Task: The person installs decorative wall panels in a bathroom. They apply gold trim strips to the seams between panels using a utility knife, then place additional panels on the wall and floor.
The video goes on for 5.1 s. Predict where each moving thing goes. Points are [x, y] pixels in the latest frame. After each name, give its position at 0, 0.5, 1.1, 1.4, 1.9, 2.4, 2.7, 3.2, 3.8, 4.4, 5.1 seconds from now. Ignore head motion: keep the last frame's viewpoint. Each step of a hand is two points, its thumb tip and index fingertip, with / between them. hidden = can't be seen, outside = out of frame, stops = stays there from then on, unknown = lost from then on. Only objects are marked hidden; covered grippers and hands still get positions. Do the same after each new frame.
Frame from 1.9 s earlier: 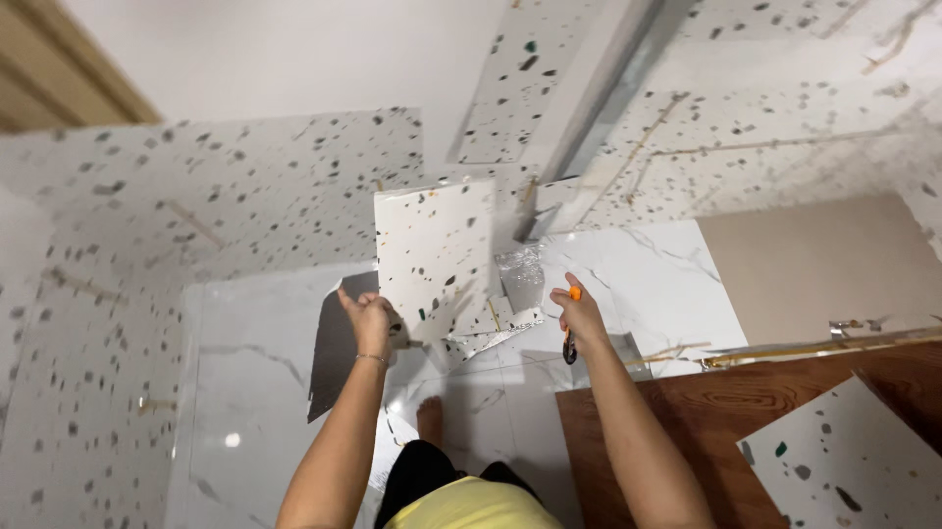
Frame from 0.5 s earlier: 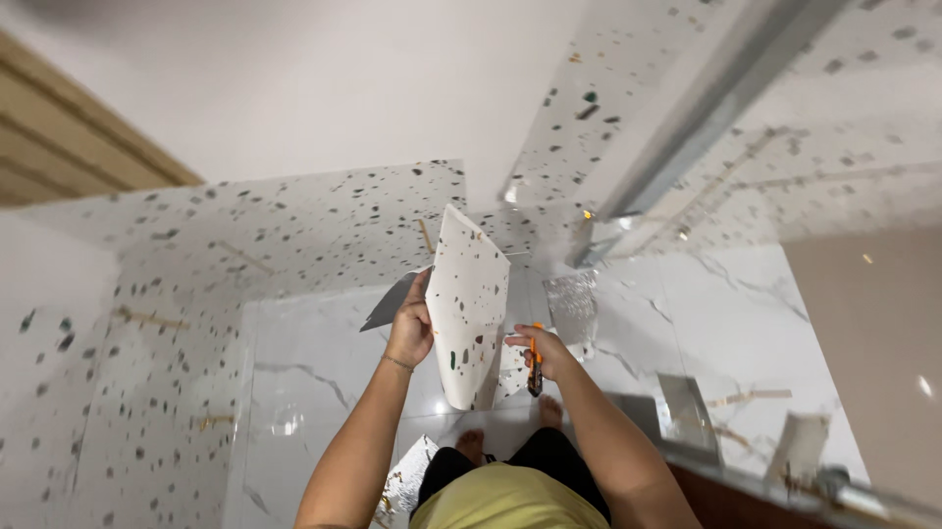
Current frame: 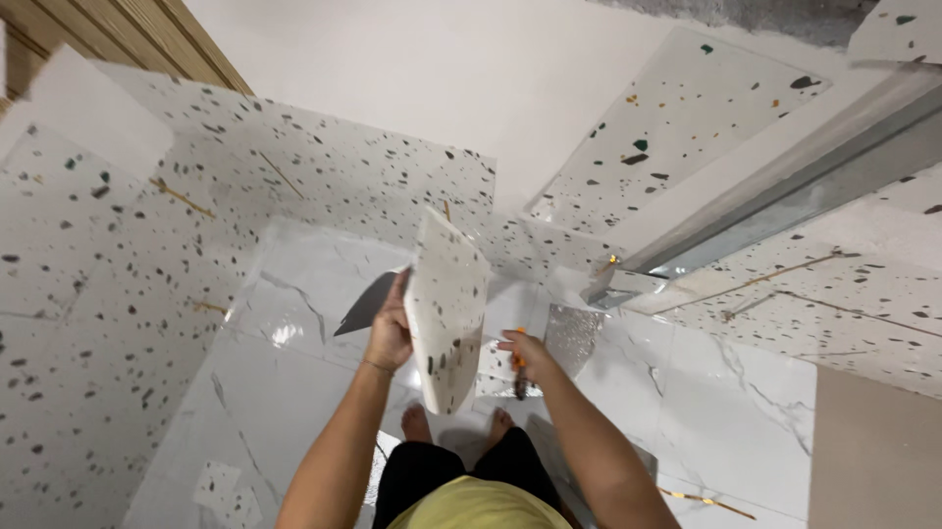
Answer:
orange utility knife: [520, 364] [535, 338] [580, 301] [570, 308] [561, 298] [514, 313] [514, 305] [566, 309] [588, 322] [612, 327] [628, 320]
plain square terrazzo panel: [446, 309] [452, 313] [495, 254] [490, 249] [497, 236] [461, 289] [461, 293] [519, 281] [564, 264] [584, 274] [602, 263]
gold-edged terrazzo panel: [367, 304] [348, 317] [368, 300] [358, 313] [308, 306] [355, 259] [365, 303] [410, 269] [477, 263] [428, 286] [407, 356]
left hand: [406, 322]/[409, 269] [391, 318]/[371, 273] [403, 284]/[368, 272] [396, 279]/[363, 271] [334, 283]/[307, 281] [383, 304]/[388, 303] [421, 300]/[420, 299] [425, 268]/[417, 271] [460, 218]/[455, 223] [442, 245]/[440, 247] [510, 224]/[519, 226]
right hand: [504, 330]/[500, 332] [520, 312]/[518, 307] [559, 294]/[567, 292] [553, 297]/[560, 295] [544, 287]/[551, 287] [505, 303]/[506, 301] [515, 305]/[507, 294] [563, 295]/[563, 299] [586, 310]/[588, 311] [606, 314]/[611, 314] [634, 305]/[640, 304]

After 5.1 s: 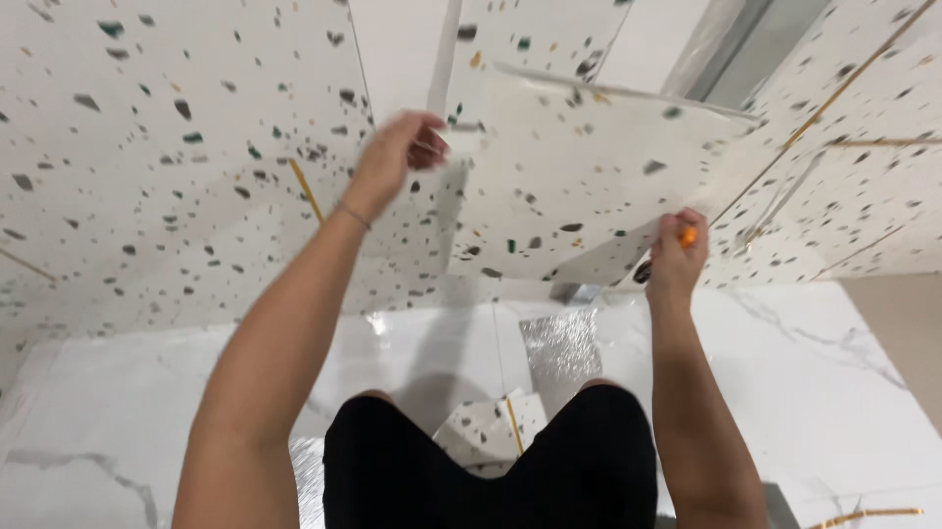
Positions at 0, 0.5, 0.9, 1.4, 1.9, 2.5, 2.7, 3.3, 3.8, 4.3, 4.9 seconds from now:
orange utility knife: [670, 250] [649, 229] [605, 261] [572, 272] [514, 333] [434, 376] [357, 417] [405, 378] [410, 345] [362, 339] [429, 261]
plain square terrazzo panel: [589, 179] [551, 169] [530, 206] [416, 200] [398, 299] [109, 386] [37, 504] outside outside outside outside
gold-edged terrazzo panel: [308, 478] [308, 478] [308, 478] [308, 478] [308, 478] [308, 478] [308, 478] [273, 438] [261, 377] [179, 358] [142, 400]
left hand: [415, 123]/[434, 129] [420, 138]/[415, 136] [403, 150]/[397, 153] [335, 201]/[332, 198] [354, 323]/[346, 319] [121, 419]/[115, 411] outside/[78, 525] outside [226, 496]/[226, 494] [324, 360]/[309, 348] [246, 317]/[243, 295]
right hand: [669, 219]/[676, 215] [635, 198]/[631, 188] [606, 217]/[598, 213] [551, 249]/[553, 230] [493, 317]/[492, 304] [425, 380]/[420, 371] [356, 426]/[357, 416] [385, 386]/[388, 369] [392, 344]/[387, 336] [345, 322]/[325, 300] [395, 248]/[391, 226]

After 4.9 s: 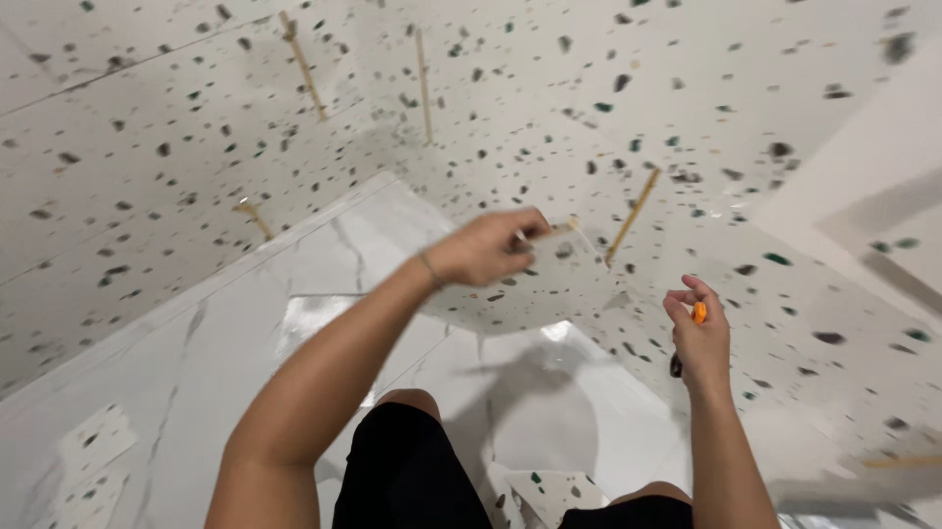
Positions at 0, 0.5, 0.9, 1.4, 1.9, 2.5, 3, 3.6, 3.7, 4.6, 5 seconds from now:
orange utility knife: [689, 338] [774, 373] [868, 417] outside outside outside outside outside outside outside outside
gold-edged terrazzo panel: [530, 282] [625, 250] [728, 274] outside outside outside outside outside outside outside outside
long terrazzo panel: [901, 242] [901, 242] [901, 242] [901, 242] outside outside outside outside stops
left hand: [530, 258]/[541, 241] [553, 181]/[565, 135] [626, 162]/[647, 136] [836, 180]/[844, 140] outside outside outside outside outside [925, 25]/outside [936, 22]/outside
right hand: [670, 301]/[681, 280] [778, 320]/[757, 312] [866, 362]/[869, 354] outside outside outside outside outside outside outside outside

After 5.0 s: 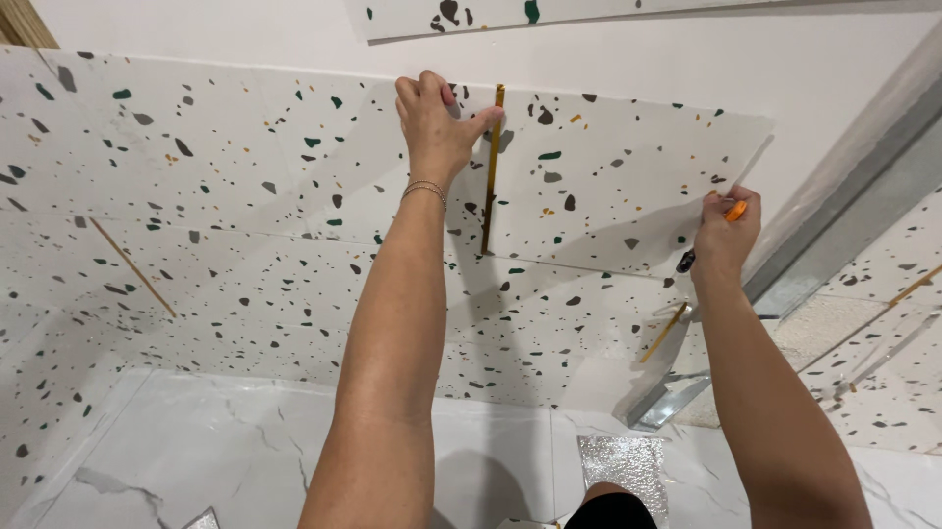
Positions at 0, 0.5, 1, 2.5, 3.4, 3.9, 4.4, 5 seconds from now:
orange utility knife: [714, 234] [709, 234] [707, 233] [629, 287] [611, 283] [559, 187] [514, 243] [596, 186]
left hand: [500, 111]/[447, 101] [502, 110]/[447, 100] [502, 101]/[445, 98] [497, 123]/[445, 99] [497, 125]/[454, 109] [501, 146]/[455, 112] [489, 138]/[449, 115] [492, 142]/[502, 106]
right hand: [709, 195]/[722, 191] [708, 195]/[720, 192] [707, 195]/[720, 190] [622, 282]/[610, 269] [616, 279]/[611, 265] [544, 180]/[540, 167] [495, 222]/[484, 215] [583, 158]/[576, 140]

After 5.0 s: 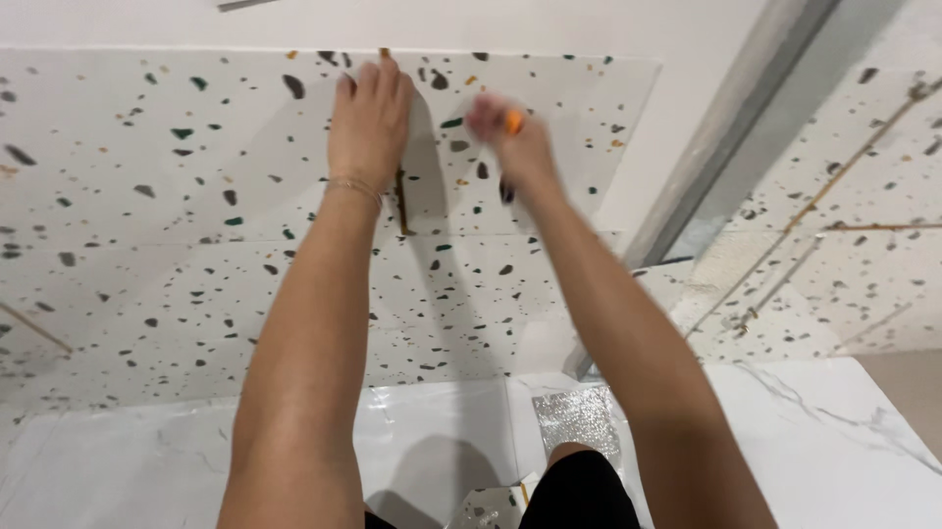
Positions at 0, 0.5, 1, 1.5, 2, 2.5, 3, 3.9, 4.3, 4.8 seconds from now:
orange utility knife: [509, 151] [575, 227] [524, 310] [454, 440] [383, 486] [372, 501] [357, 516] outside outside outside
left hand: [393, 116]/[394, 75] [401, 192]/[402, 168] [393, 221]/[397, 191] [277, 486]/[224, 471] outside outside outside outside outside outside
right hand: [491, 124]/[482, 105] [571, 200]/[568, 183] [511, 291]/[506, 273] [432, 427]/[422, 424] [356, 496]/[353, 500] [344, 513]/[341, 519] outside outside outside outside

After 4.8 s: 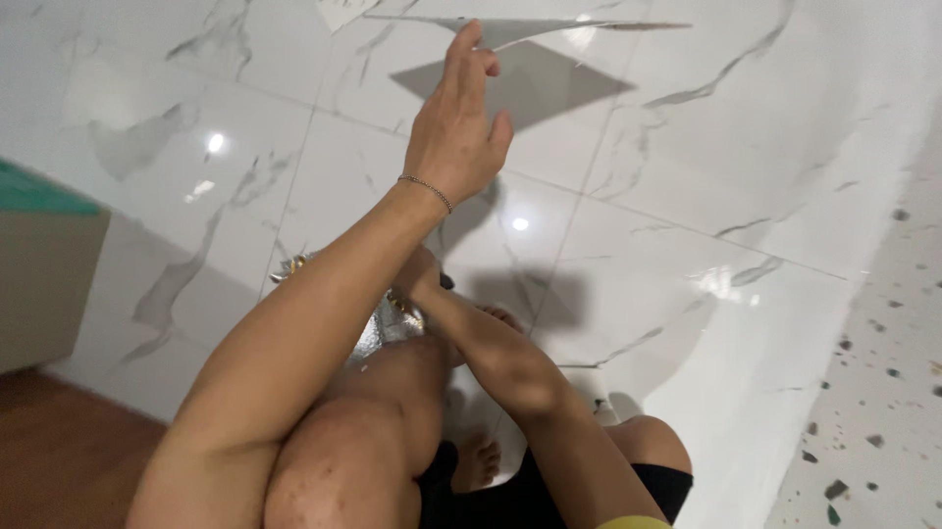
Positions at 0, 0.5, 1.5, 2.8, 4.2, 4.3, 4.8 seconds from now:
orange utility knife: [442, 279] [309, 128] [721, 295] [767, 411] [834, 472] [831, 471] [725, 420]
plain square terrazzo panel: [523, 28] [684, 41] outside [678, 133] [662, 99] stops
foil-backed panel with gold scraps: [371, 316] [116, 80] [785, 262] [848, 404] outside outside outside
left hand: [494, 123]/[482, 74] [530, 104]/[530, 68] [663, 266]/[690, 200] [592, 156]/[604, 134] [898, 452]/[895, 440] [914, 431]/[912, 423] outside
right hand: [374, 248]/[373, 261] [389, 166]/[389, 172] [782, 269]/[775, 277] [810, 399]/[813, 407] [857, 439]/[852, 440] [856, 444]/[857, 451] [763, 397]/[758, 397]

